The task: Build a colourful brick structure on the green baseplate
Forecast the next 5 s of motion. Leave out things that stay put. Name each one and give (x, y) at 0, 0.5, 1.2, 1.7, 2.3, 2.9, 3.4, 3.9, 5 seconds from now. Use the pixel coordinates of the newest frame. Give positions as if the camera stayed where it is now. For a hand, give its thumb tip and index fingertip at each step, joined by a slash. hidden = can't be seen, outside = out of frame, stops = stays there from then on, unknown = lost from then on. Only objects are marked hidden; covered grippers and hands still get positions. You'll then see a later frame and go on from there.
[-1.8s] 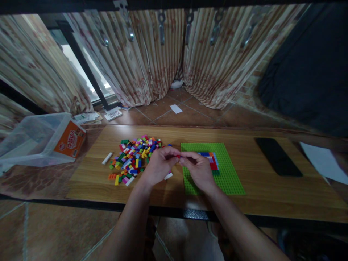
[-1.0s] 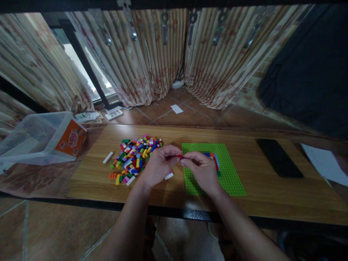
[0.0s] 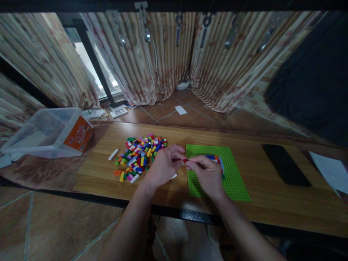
long blue brick: hidden hidden hidden hidden hidden hidden (144, 172) (177, 168) (204, 163)
left hand: (185, 163)/(186, 155) (175, 163)/(182, 161) (175, 163)/(179, 167) (152, 151)/(159, 150) (139, 141)/(142, 138) (108, 137)/(107, 133) (86, 142)/(85, 139) (122, 136)/(121, 133) (198, 165)/(203, 163)
right hand: (187, 162)/(188, 164) (182, 164)/(180, 162) (186, 168)/(180, 168) (186, 168)/(182, 169) (173, 178)/(170, 180) (166, 180)/(162, 180) (138, 173)/(136, 172) (178, 171)/(174, 168) (211, 165)/(203, 164)

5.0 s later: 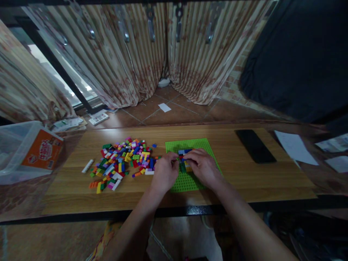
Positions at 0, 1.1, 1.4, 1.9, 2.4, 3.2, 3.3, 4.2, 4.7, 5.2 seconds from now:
small blue brick: (154, 146) (154, 146) (154, 146) (154, 146) (154, 146) (154, 146) (154, 146) hidden hidden (178, 153)
left hand: (177, 162)/(182, 159) (179, 159)/(180, 152) (179, 159)/(179, 152) (180, 159)/(180, 152) (180, 159)/(181, 152) (126, 145)/(126, 141) (117, 148)/(119, 146) (155, 148)/(155, 148) (156, 151)/(159, 148) (178, 157)/(181, 150)
right hand: (188, 160)/(181, 160) (192, 154)/(192, 149) (191, 155)/(190, 149) (188, 156)/(189, 149) (188, 156)/(188, 149) (191, 150)/(192, 148) (191, 152)/(191, 149) (190, 152)/(189, 150) (192, 152)/(190, 150) (189, 153)/(187, 150)

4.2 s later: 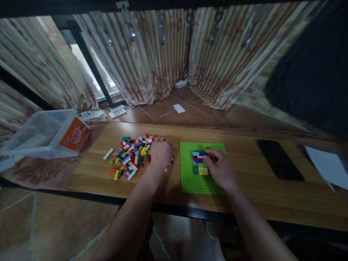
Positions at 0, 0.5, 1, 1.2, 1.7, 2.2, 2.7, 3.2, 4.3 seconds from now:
small blue brick: hidden hidden (193, 154) (197, 155) (199, 156) (204, 161) (199, 161) hidden hidden
left hand: (170, 146)/(170, 146) (171, 149)/(174, 147) (194, 157)/(196, 151) (201, 162)/(200, 155) (203, 161)/(199, 153) (189, 158)/(191, 154) (193, 163)/(195, 155) (195, 163)/(194, 152) (194, 163)/(195, 151)
right hand: (206, 155)/(204, 153) (208, 155)/(206, 153) (206, 156)/(203, 152) (201, 160)/(197, 157) (200, 162)/(197, 162) (207, 162)/(204, 161) (203, 164)/(200, 163) (206, 160)/(206, 156) (206, 157)/(206, 155)

